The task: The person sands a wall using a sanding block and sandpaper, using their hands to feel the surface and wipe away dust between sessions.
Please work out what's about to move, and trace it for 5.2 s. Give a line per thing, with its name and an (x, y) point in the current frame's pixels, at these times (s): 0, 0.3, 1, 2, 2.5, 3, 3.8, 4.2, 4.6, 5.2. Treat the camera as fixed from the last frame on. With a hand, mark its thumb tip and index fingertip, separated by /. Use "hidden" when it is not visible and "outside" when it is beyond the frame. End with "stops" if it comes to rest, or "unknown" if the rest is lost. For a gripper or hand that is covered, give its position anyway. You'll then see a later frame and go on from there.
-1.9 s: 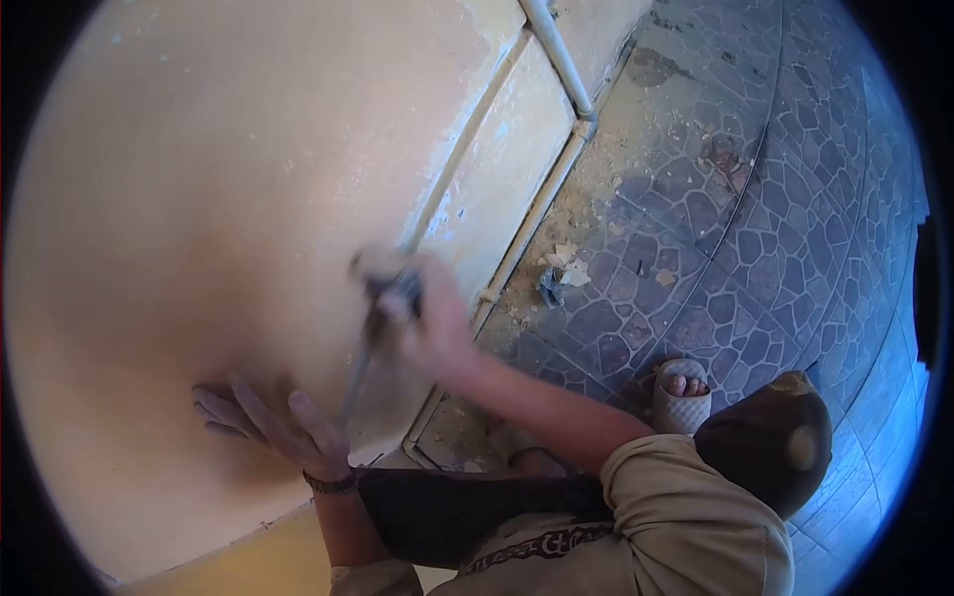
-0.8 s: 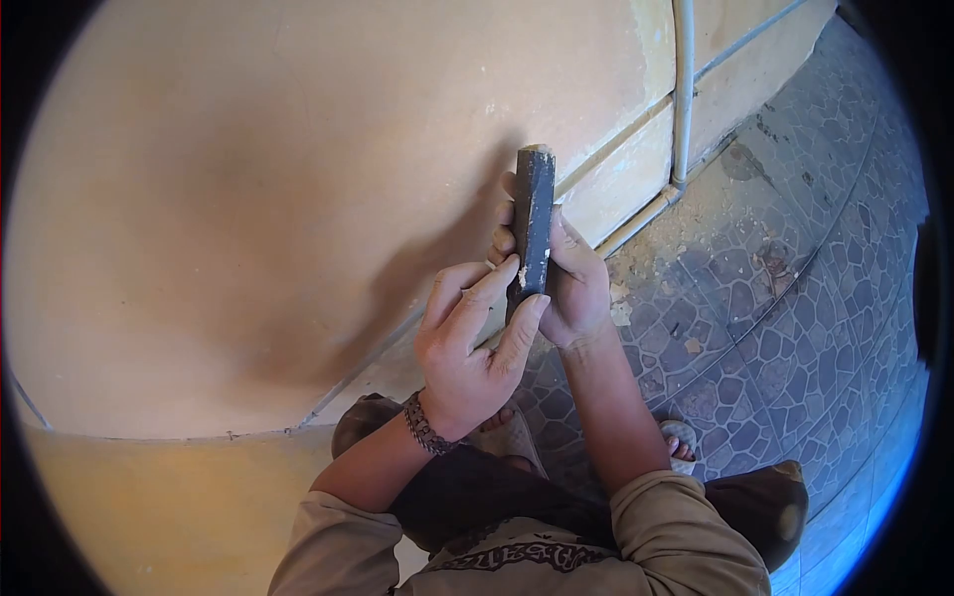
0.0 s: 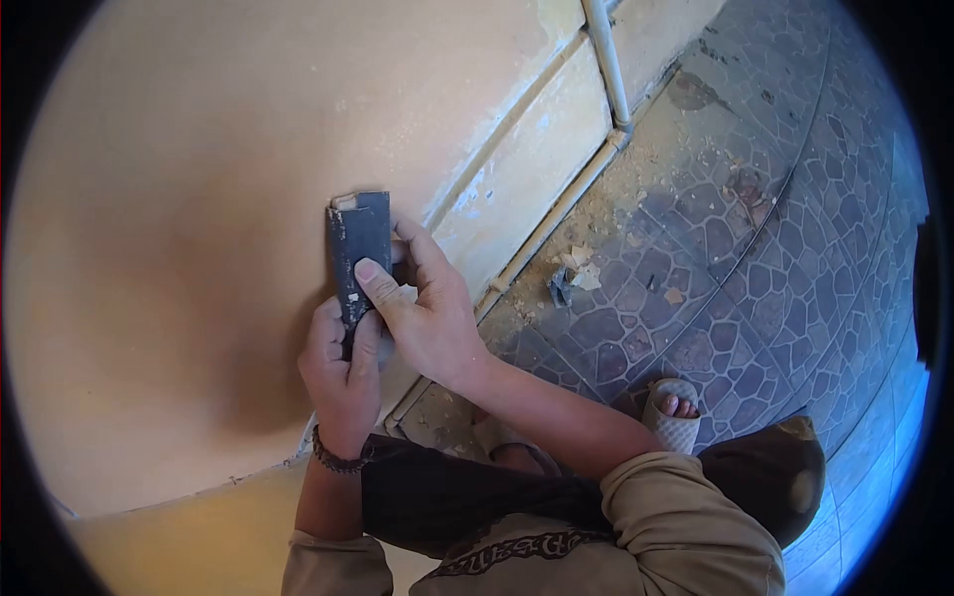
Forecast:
wooden sanding block wrapped in dark sandpaper: (362, 268) (359, 284) (352, 295) (422, 248) (404, 255) (405, 263) (414, 268) (421, 255) (422, 253) (463, 176)
left hand: (367, 317)/(362, 297) (367, 330)/(356, 310) (367, 344)/(353, 306) (405, 352)/(397, 342) (404, 356)/(373, 350) (390, 366)/(368, 353) (357, 323)/(361, 313) (383, 327)/(370, 318) (381, 327)/(370, 321) (284, 359)/(261, 351)
right hand: (365, 266)/(377, 219) (362, 277)/(370, 235) (357, 299)/(368, 258) (450, 225)/(399, 201) (428, 235)/(380, 212) (434, 229)/(386, 208) (452, 228)/(410, 221) (464, 234)/(421, 222) (452, 241)/(418, 230) (453, 171)/(479, 160)

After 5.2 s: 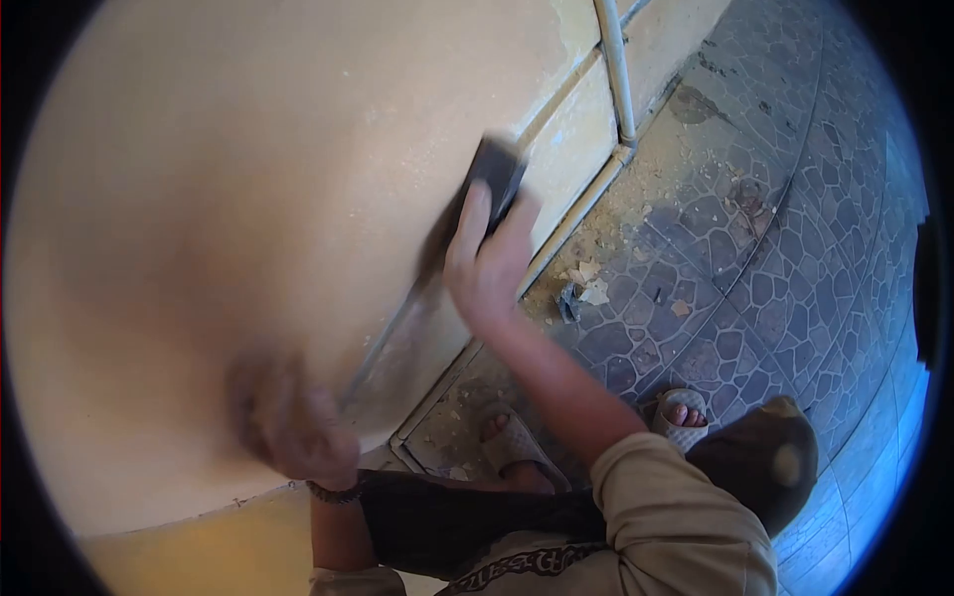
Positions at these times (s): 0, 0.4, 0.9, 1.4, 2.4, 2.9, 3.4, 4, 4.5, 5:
wooden sanding block wrapped in dark sandpaper: (486, 194) (463, 273) (560, 107) (498, 183) (489, 228) (496, 190) (402, 315) (480, 215) (379, 342) (375, 357)
left hand: (302, 384)/(277, 376) (288, 349)/(218, 350) (319, 337)/(251, 335) (312, 343)/(243, 337) (275, 417)/(202, 388) (293, 396)/(223, 371) (264, 431)/(190, 402) (268, 460)/(199, 434) (230, 471)/(173, 445) (214, 506)/(163, 465)
right hand: (477, 189)/(500, 178) (474, 256)/(490, 242) (539, 118)/(547, 131) (481, 165)/(505, 169) (493, 220)/(497, 217) (484, 184)/(505, 193) (392, 305)/(419, 283) (489, 181)/(496, 204) (383, 311)/(420, 292) (368, 350)/(403, 313)

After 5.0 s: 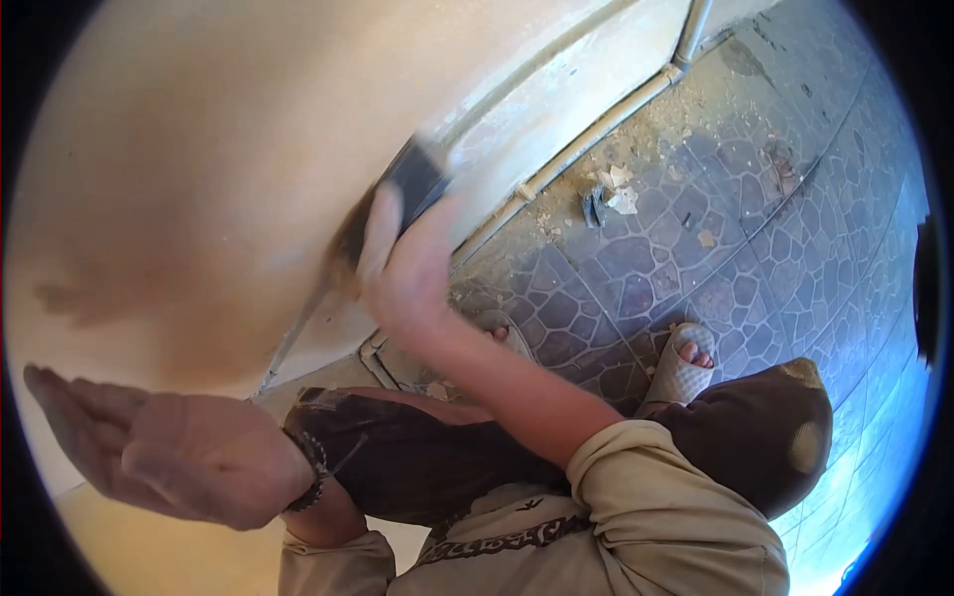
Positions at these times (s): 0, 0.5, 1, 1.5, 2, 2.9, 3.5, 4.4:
wooden sanding block wrapped in dark sandpaper: (392, 209) (529, 86) (496, 104) (465, 120) (520, 75) outside outside outside
left hand: (114, 468)/(42, 385) (112, 454)/(60, 378) (135, 396)/(78, 349) (228, 255)/(125, 258) (301, 187)/(161, 156) unknown
right hand: (390, 191)/(438, 154) (528, 47)/(529, 82) (500, 66)/(535, 69) (457, 98)/(512, 77) (549, 39)/(554, 56) outside outside outside

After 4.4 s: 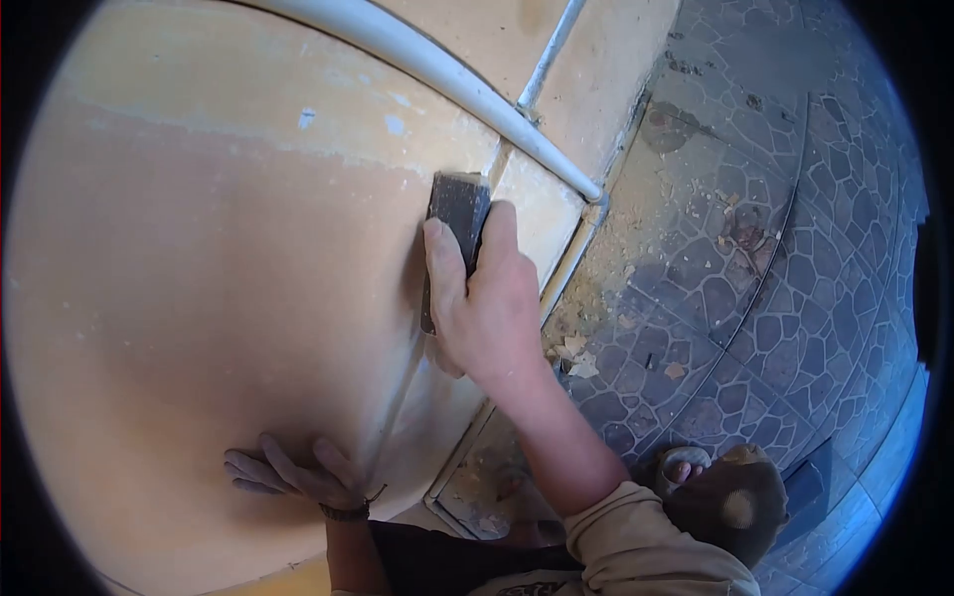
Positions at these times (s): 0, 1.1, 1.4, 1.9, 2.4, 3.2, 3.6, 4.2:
wooden sanding block wrapped in dark sandpaper: (453, 253) (222, 12) (456, 124) (382, 309) (411, 274) (391, 371) (455, 403) (509, 399)
left hand: (313, 444)/(254, 434) (338, 430)/(288, 420) (339, 422)/(291, 417) (381, 443)/(327, 425) (365, 472)/(319, 458) (342, 533)/(295, 518) (415, 544)/(397, 531) (467, 521)/(442, 471)
right hand: (441, 227)/(471, 218) (236, 40)/outside (434, 121)/(463, 95) (382, 311)/(375, 278) (404, 276)/(406, 260) (387, 351)/(384, 335) (493, 343)/(416, 344) (507, 360)/(485, 342)

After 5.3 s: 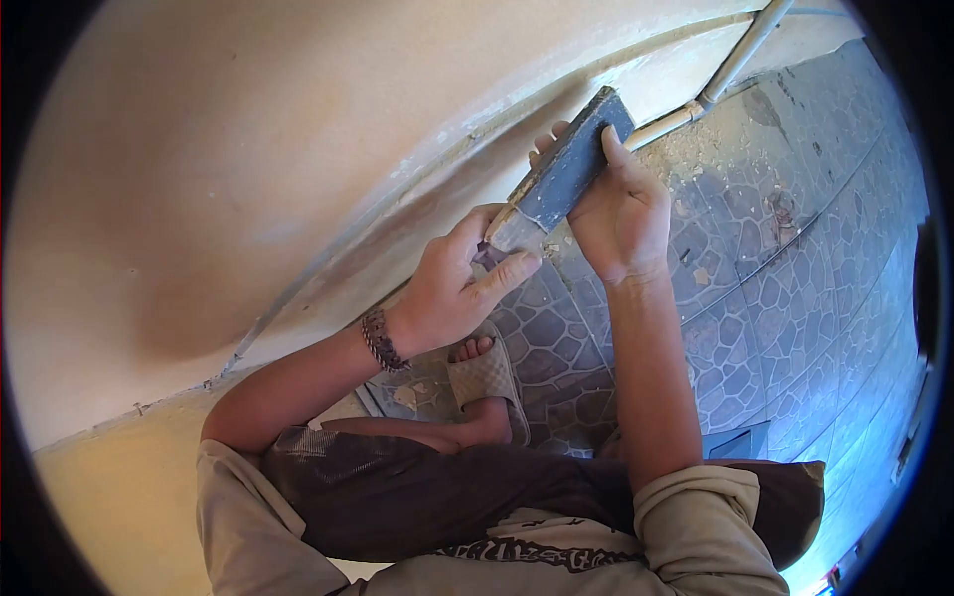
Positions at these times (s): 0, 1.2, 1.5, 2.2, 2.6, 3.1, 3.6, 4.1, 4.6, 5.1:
wooden sanding block wrapped in dark sandpaper: (560, 173) (603, 112) (624, 101) (578, 129) (558, 143) (578, 148) (504, 160) (491, 162) (513, 144) (545, 113)
left hand: (525, 259)/(518, 228) (552, 122)/(570, 109) (581, 97)/(603, 88) (535, 133)/(560, 119) (511, 151)/(542, 134) (534, 151)/(565, 141) (466, 172)/(492, 148) (452, 178)/(478, 154) (458, 162)/(493, 144) (489, 145)/(482, 146)
right hand: (618, 131)/(575, 117) (640, 134)/(628, 102) (654, 123)/(647, 91) (617, 147)/(621, 123) (598, 164)/(603, 143) (616, 175)/(623, 155) (552, 161)/(557, 138) (543, 162)/(537, 137) (549, 155)/(580, 110) (591, 79)/(611, 45)

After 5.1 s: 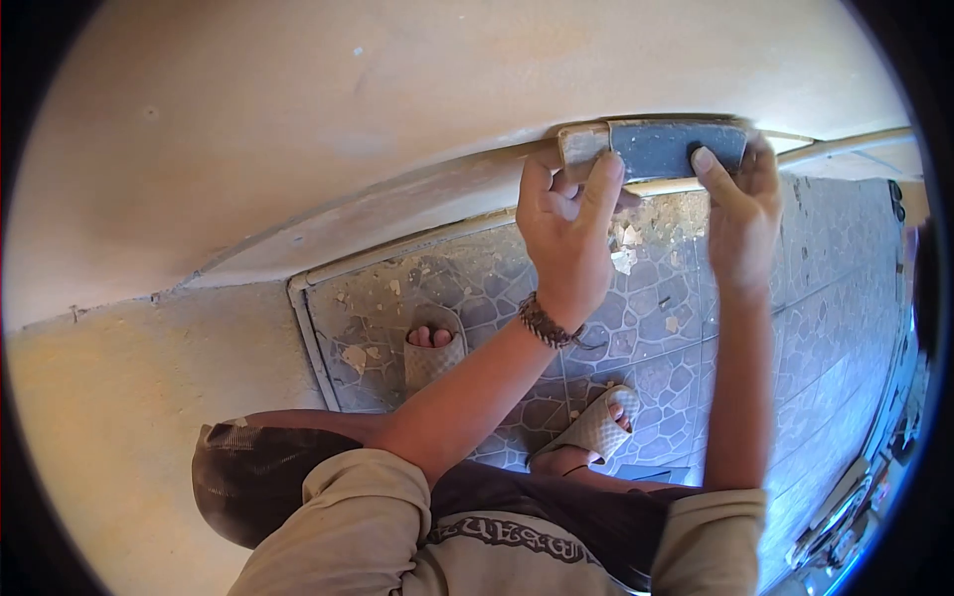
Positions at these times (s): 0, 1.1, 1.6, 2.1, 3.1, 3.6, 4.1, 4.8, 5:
wooden sanding block wrapped in dark sandpaper: (656, 150) (592, 157) (652, 218) (441, 151) (624, 130) (508, 148) (665, 135) (586, 132) (725, 134)
left hand: (607, 157)/(588, 150) (323, 385)/(313, 370) (391, 416)/(399, 391) (374, 458)/(396, 425) (333, 454)/(350, 411) (391, 405)/(412, 358) (148, 266)/(77, 186) unknown
right hand: (703, 144)/(722, 123) (631, 128)/(638, 139) (689, 207)/(693, 202) (408, 149)/(523, 142) (577, 93)/(670, 109) (531, 123)/(629, 127) (669, 115)/(703, 131) (565, 118)/(632, 118) (705, 113)/(742, 118)

